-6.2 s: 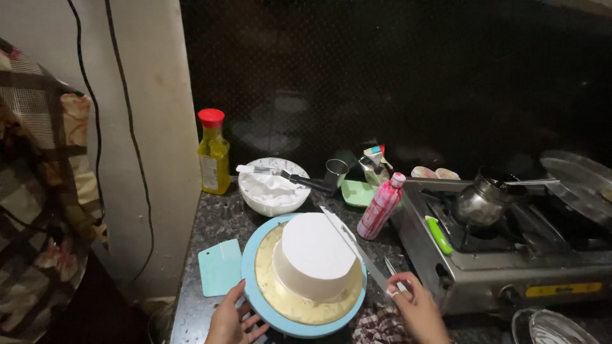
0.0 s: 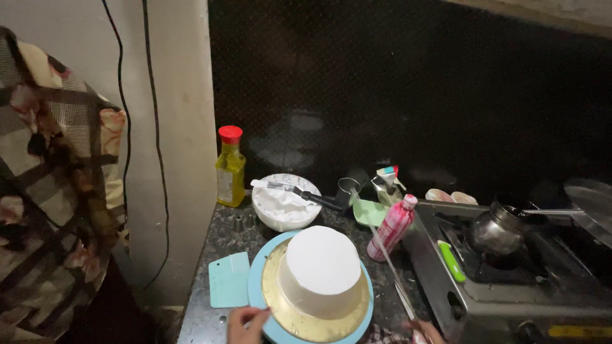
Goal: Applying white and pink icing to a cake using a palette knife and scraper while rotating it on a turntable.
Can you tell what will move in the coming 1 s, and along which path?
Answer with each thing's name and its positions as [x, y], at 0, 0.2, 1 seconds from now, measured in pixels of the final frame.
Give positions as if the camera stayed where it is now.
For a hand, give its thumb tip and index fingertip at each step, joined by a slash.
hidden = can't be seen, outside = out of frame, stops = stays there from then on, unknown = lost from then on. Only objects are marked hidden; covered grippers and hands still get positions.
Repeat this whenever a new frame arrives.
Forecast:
left hand: [269, 313]/[261, 312] [253, 301]/[261, 302] [249, 299]/[257, 306]

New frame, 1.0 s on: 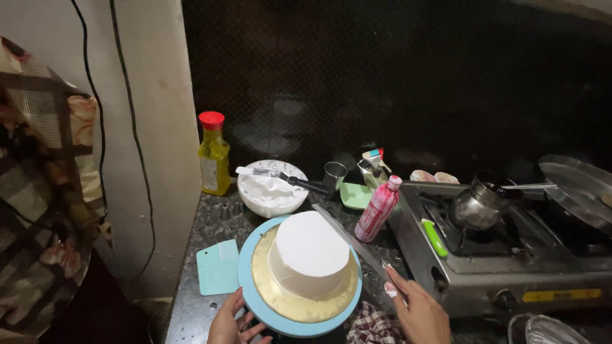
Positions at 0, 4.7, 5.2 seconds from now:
blue turntable with white iced cake: [300, 274] [296, 261] [296, 261]
right hand: [389, 287]/[390, 266] [297, 173]/[297, 181] [305, 178]/[293, 189]

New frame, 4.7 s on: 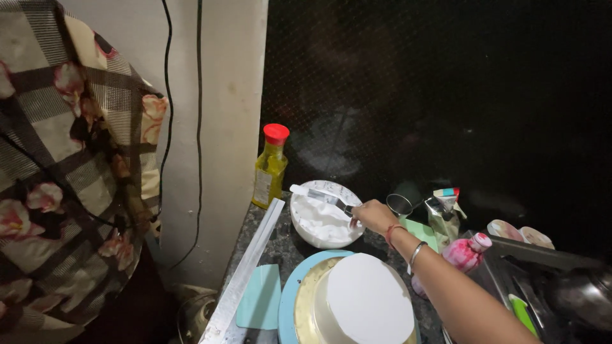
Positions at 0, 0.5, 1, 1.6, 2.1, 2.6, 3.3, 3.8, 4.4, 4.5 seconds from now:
blue turntable with white iced cake: [348, 311] [348, 311] [348, 311] [348, 311] [348, 311] [348, 311] [348, 311] [348, 311] [340, 321] [341, 321]
long steel cake knife: hidden hidden [246, 277] outside outside outside stops
light blue plastic scraper: [260, 297] [260, 297] [260, 297] [260, 297] [257, 287] [221, 294] [233, 293] [368, 289] [434, 313] [429, 308]
right hand: [355, 215]/[353, 223] [365, 226]/[348, 234] [394, 223]/[385, 225] outside unknown

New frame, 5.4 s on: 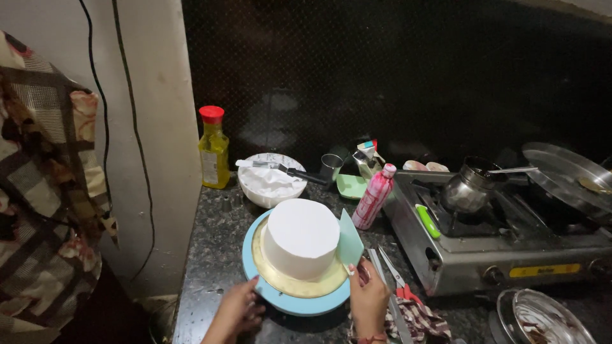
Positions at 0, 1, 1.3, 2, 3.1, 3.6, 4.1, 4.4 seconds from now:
light blue plastic scraper: [349, 241] [347, 250] [350, 252] [353, 251] [345, 253] [344, 254] [374, 265] [395, 272]
left hand: [261, 281]/[261, 293] [269, 293]/[267, 303] [288, 305]/[284, 313] [273, 294]/[268, 301] [291, 315]/[286, 316] [296, 312]/[293, 311] [265, 299]/[267, 295] [248, 293]/[240, 289]
right hand: [352, 267]/[357, 258] [348, 279]/[359, 269] [350, 282]/[360, 271] [352, 280]/[363, 270] [344, 283]/[357, 272] [345, 287]/[355, 275] unknown

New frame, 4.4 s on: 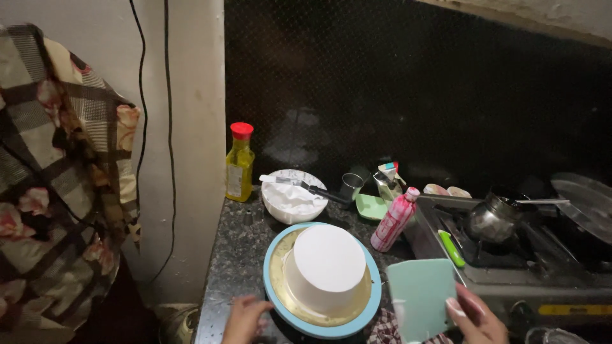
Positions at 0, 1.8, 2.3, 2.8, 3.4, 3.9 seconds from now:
light blue plastic scraper: [422, 297] hidden hidden [183, 286] [329, 290] [420, 328]
right hand: [450, 304]/[456, 288] [325, 194]/[324, 195] [329, 187]/[313, 196] [333, 198]/[321, 199] [363, 272]/[339, 240] [427, 336]/[442, 325]

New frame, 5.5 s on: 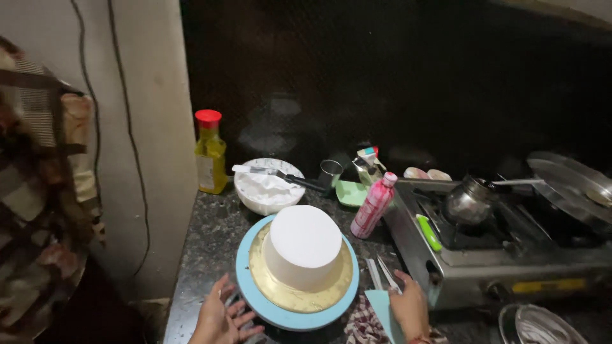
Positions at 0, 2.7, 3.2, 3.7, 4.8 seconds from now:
blue turntable with white iced cake: [297, 270] [288, 258] [282, 260] stops
light blue plastic scraper: [384, 313] [374, 263] [379, 275] [359, 247] hidden
black-handled palette knife: [281, 175] [281, 175] [281, 175] [281, 175] [288, 155]
left hand: [225, 275]/[233, 287] [243, 304]/[248, 306] unknown
right hand: [389, 288]/[396, 270] [384, 318]/[397, 297] [383, 273]/[390, 261] [332, 203]/[332, 196] [286, 153]/[274, 141]

